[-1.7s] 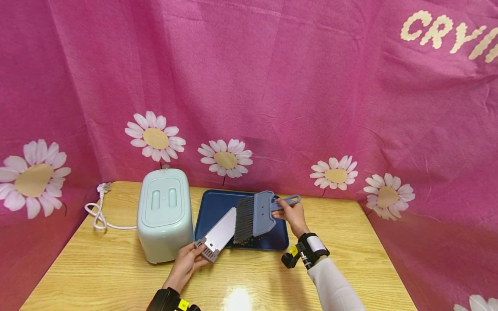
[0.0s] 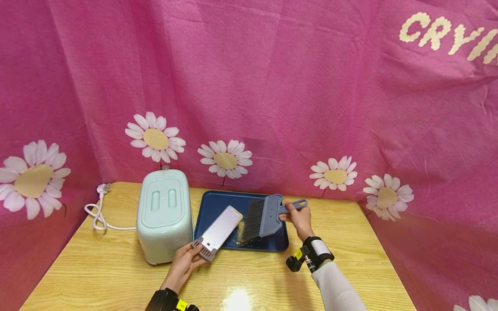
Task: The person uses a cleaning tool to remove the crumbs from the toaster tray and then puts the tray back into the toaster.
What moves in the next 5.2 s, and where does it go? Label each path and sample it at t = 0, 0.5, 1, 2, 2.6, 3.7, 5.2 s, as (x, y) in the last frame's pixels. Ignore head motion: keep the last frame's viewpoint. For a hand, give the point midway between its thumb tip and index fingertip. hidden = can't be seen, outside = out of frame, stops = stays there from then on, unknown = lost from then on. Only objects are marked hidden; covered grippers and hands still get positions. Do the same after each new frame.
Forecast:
blue-gray hand brush: (268, 217) (265, 211) (241, 226) (252, 218) (260, 214) (264, 217) (242, 227)
metal toaster crumb tray: (220, 232) (221, 232) (210, 247) (218, 236) (220, 232) (220, 230) (211, 248)
right hand: (287, 202) (284, 192) (256, 198) (269, 193) (278, 193) (283, 196) (257, 200)

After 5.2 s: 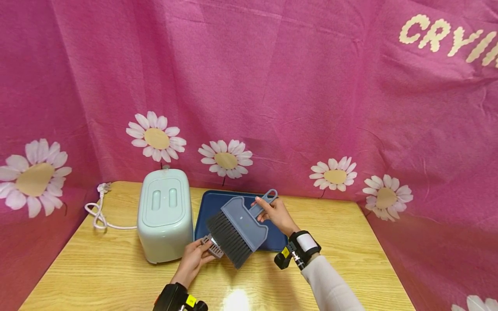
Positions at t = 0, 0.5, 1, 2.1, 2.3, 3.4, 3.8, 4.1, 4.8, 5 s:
blue-gray hand brush: (242, 226) (244, 225) (254, 219) (262, 215) (262, 215) (258, 220) (257, 227) (262, 222) (265, 218) (266, 218)
metal toaster crumb tray: (212, 247) (216, 242) (219, 236) (221, 225) stops
right hand: (258, 199) (261, 199) (271, 196) (280, 194) (279, 194) (277, 195) (273, 199) (277, 196) (281, 195) (282, 195)

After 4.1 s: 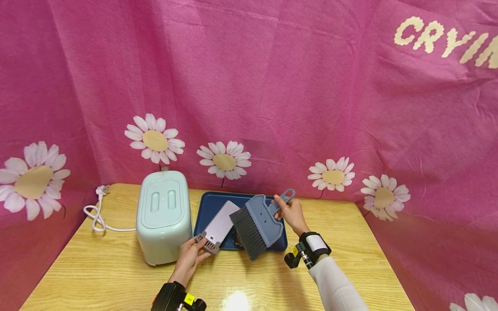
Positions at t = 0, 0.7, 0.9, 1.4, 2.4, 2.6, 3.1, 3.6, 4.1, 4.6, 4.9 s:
blue-gray hand brush: (261, 223) (264, 218) (265, 218) (270, 215) (265, 220) (267, 220) (273, 217) (285, 219) (319, 224) stops
metal toaster crumb tray: (220, 225) (220, 225) (221, 225) (221, 226) (220, 227) (221, 227) (219, 231) (220, 233) stops
left hand: (209, 233) (209, 233) (209, 233) (208, 234) (208, 234) (208, 235) (206, 240) (207, 242) stops
right hand: (275, 197) (280, 196) (280, 195) (286, 195) (281, 197) (284, 198) (291, 201) (311, 216) (338, 231) (333, 231) (329, 230)

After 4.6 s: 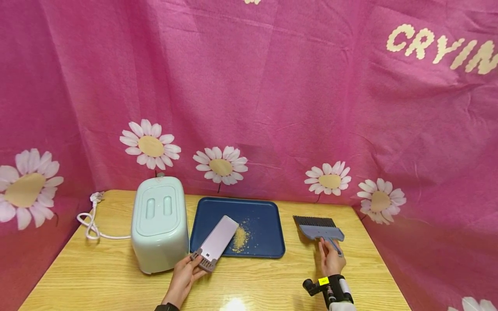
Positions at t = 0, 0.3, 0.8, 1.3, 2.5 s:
left hand: (205, 249) (205, 249) (205, 248) (203, 248) (214, 264)
right hand: (330, 235) (327, 234) (319, 250) (319, 254) (218, 275)

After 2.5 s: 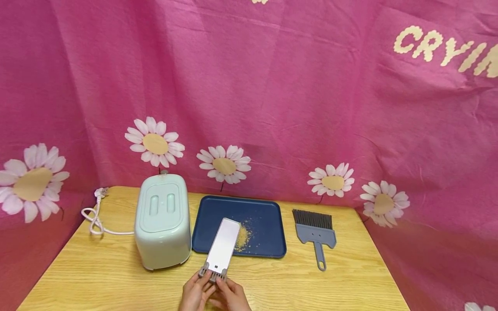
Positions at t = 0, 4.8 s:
left hand: (215, 262) (172, 228)

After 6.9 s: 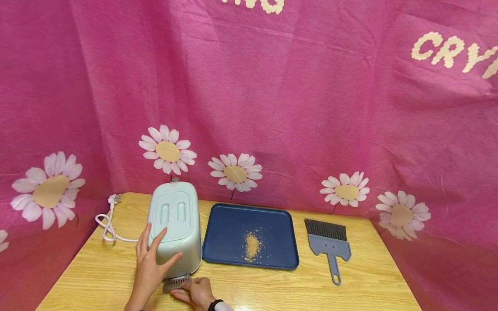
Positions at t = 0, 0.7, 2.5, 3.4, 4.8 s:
right hand: (186, 280) (185, 277) (193, 266) (193, 265) (192, 257)

